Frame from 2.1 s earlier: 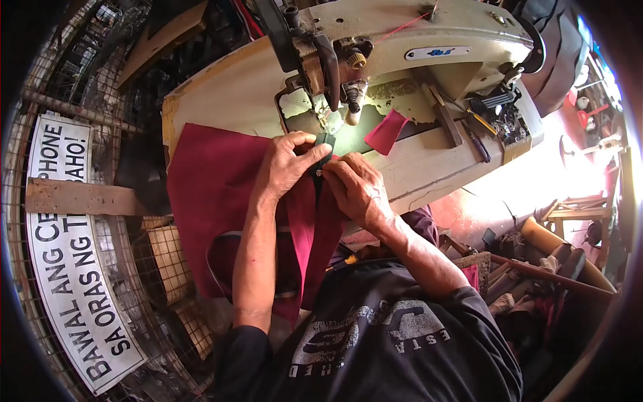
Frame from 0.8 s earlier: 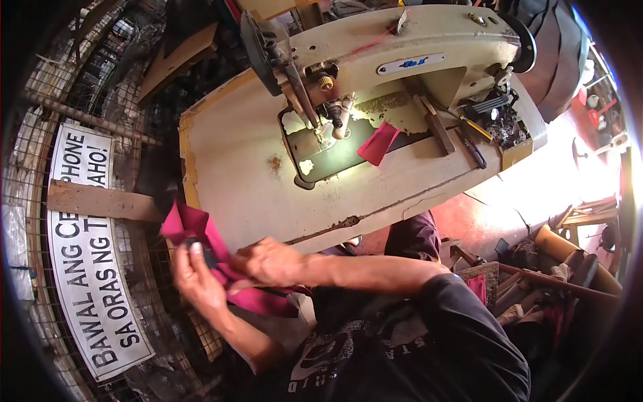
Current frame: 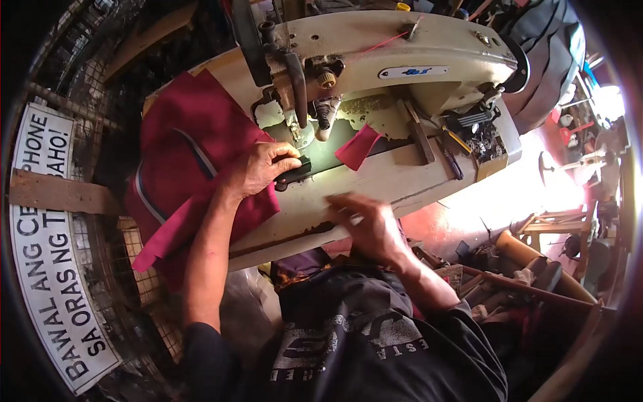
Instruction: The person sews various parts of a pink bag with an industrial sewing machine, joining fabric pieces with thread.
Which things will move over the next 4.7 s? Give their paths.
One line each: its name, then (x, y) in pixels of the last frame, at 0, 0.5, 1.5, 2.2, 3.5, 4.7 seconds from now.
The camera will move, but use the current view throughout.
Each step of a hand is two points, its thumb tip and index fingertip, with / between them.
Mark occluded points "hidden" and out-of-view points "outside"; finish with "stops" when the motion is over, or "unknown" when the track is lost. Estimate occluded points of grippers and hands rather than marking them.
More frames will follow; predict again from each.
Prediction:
pink zippered bag: (196, 171) (196, 174) (210, 168) (218, 163) (196, 168) (198, 163)
small pink fabric piece: (357, 147) (342, 147) (351, 152) (350, 151) (290, 161) (293, 159)
left hand: (300, 164)/(297, 160) (291, 164)/(295, 150) (340, 153)/(343, 148) (338, 154)/(338, 151) (283, 159)/(277, 159) (285, 163)/(287, 153)
right hand: (332, 214)/(326, 200) (363, 154)/(359, 149) (359, 150)/(354, 142) (368, 155)/(361, 144) (317, 173)/(313, 164) (315, 185)/(304, 163)

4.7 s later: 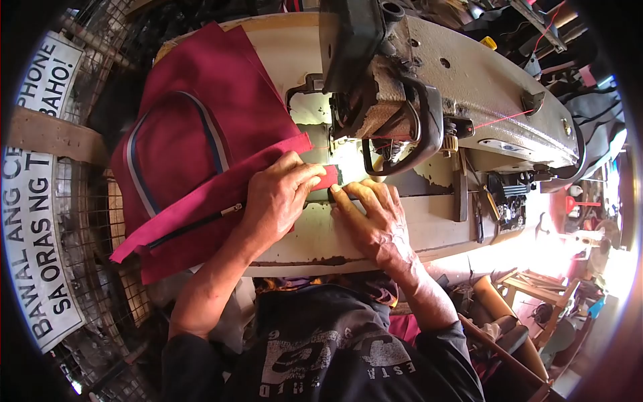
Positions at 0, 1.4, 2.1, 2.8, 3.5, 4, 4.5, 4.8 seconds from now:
pink zippered bag: (206, 151) (202, 151) (204, 154) (205, 156) (207, 156) (207, 123) (213, 116) (215, 117)
small pink fabric piece: (325, 177) (324, 176) (330, 171) (331, 174) (333, 171) (332, 157) stops
left hand: (314, 180)/(321, 170) (312, 181)/(320, 172) (317, 194)/(326, 178) (314, 202)/(325, 177) (317, 200)/(328, 175) (310, 173)/(329, 157) (310, 170)/(333, 154) (313, 173)/(333, 154)
right hand: (342, 216)/(338, 188) (351, 205)/(340, 185) (355, 201)/(342, 184) (354, 194)/(345, 175) (353, 196)/(343, 173) (353, 190)/(342, 162) (346, 185)/(342, 159) (347, 186)/(345, 162)

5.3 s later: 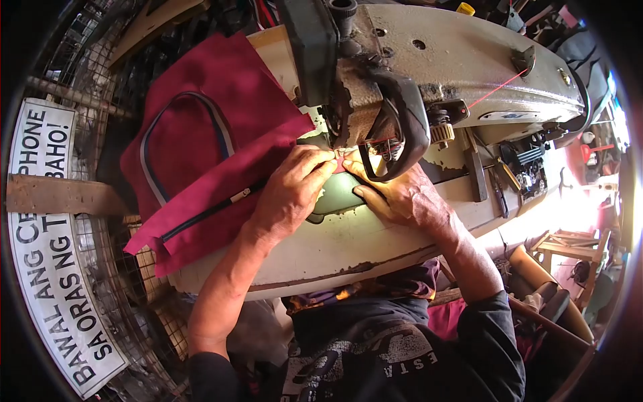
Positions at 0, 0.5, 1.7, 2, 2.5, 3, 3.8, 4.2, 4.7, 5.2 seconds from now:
right hand: (358, 190)/(353, 168) (363, 173)/(364, 158) (514, 172)/(526, 150) (508, 178)/(516, 155) (446, 188)/(449, 161) (367, 191)/(353, 170) (361, 183)/(352, 157) (367, 175)/(357, 154) (362, 183)/(347, 160) (373, 191)/(375, 172)

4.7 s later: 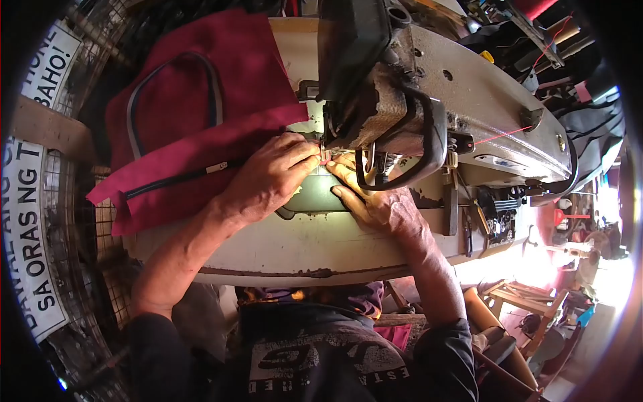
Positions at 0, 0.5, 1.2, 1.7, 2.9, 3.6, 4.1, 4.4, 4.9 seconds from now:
pink zippered bag: (199, 123) (195, 121) (194, 122) (190, 125) (179, 123) (164, 139) (157, 193) (156, 215) (152, 219)
small pink fabric piece: (325, 158) (325, 156) (325, 154) (322, 148) (317, 145) (262, 98) (237, 147) (241, 173) (238, 178)
dark thread snips: hidden hidden hidden (472, 238) (472, 238) (472, 238) (472, 238) (471, 236) (260, 183)
left hand: (297, 177)/(315, 159) (302, 167)/(318, 153) (300, 160)/(317, 152) (298, 156)/(318, 148) (313, 140)/(316, 136) (257, 97)/(253, 97) (228, 145)/(223, 141) (233, 173)/(228, 164) (233, 178)/(228, 170)
right hand: (341, 191)/(333, 165) (351, 201)/(358, 183) (479, 221)/(499, 208) (479, 220)/(497, 208) (569, 149)/(570, 146) (561, 139)/(561, 125) (494, 229)/(505, 216) (474, 241)/(478, 225) (263, 194)/(276, 180)

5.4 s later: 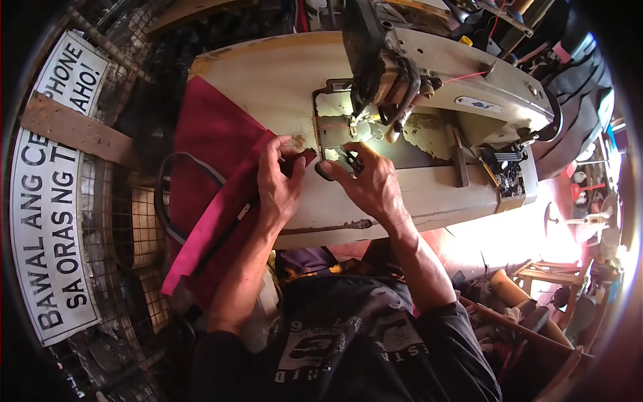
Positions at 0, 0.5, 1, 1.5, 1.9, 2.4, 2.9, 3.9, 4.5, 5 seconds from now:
pink zippered bag: (215, 189) (251, 173) (255, 176) (255, 172) (256, 172) (249, 170) (249, 151) (251, 147) (251, 151) (252, 153)
small pink fabric piece: (303, 158) (350, 190) (363, 184) (359, 193) (360, 189) (349, 192) (338, 154) (353, 147) (362, 161) (378, 165)
dark thread snips: (350, 160) (379, 182) (386, 172) (367, 186) (363, 180) (420, 179) (442, 169) stops
left hand: (299, 159)/(288, 138) (352, 197)/(348, 163) (368, 185)/(365, 178) (355, 164)/(350, 166) (357, 169)/(352, 171) (296, 173)/(303, 168) (302, 157)/(319, 148) (342, 150)/(350, 135) (346, 163)/(356, 152) (363, 166)/(369, 155)
right hand: (328, 166)/(346, 148) (362, 188)/(363, 184) (371, 175)/(375, 168) (362, 199)/(373, 189) (359, 193)/(369, 189) (409, 186)/(411, 168) (360, 183)/(355, 159) (349, 164)/(354, 153) (364, 167)/(359, 160) (374, 167)/(384, 149)

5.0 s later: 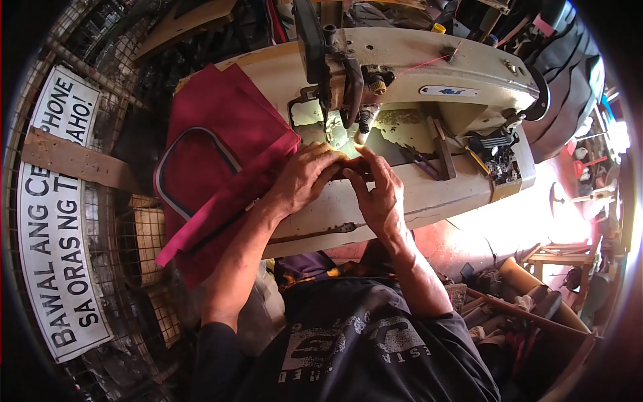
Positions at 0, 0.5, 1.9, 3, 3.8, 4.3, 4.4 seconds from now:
pink zippered bag: (225, 171) (225, 174) (234, 178) (223, 185) (229, 179) (234, 181) (235, 181)
small pink fabric piece: (352, 168) (347, 168) (349, 192) (350, 184) (346, 173) stops
left hand: (337, 171)/(343, 158) (324, 182)/(329, 156) (326, 191)/(324, 183) (328, 196)/(328, 178) (333, 171)/(328, 168) (341, 202)/(333, 164) (342, 202)/(332, 164)
right hand: (348, 170)/(355, 151) (363, 163)/(361, 162) (348, 199)/(348, 175) (341, 188)/(358, 167) (361, 196)/(352, 178) (358, 196)/(358, 173) (350, 185)/(354, 167)

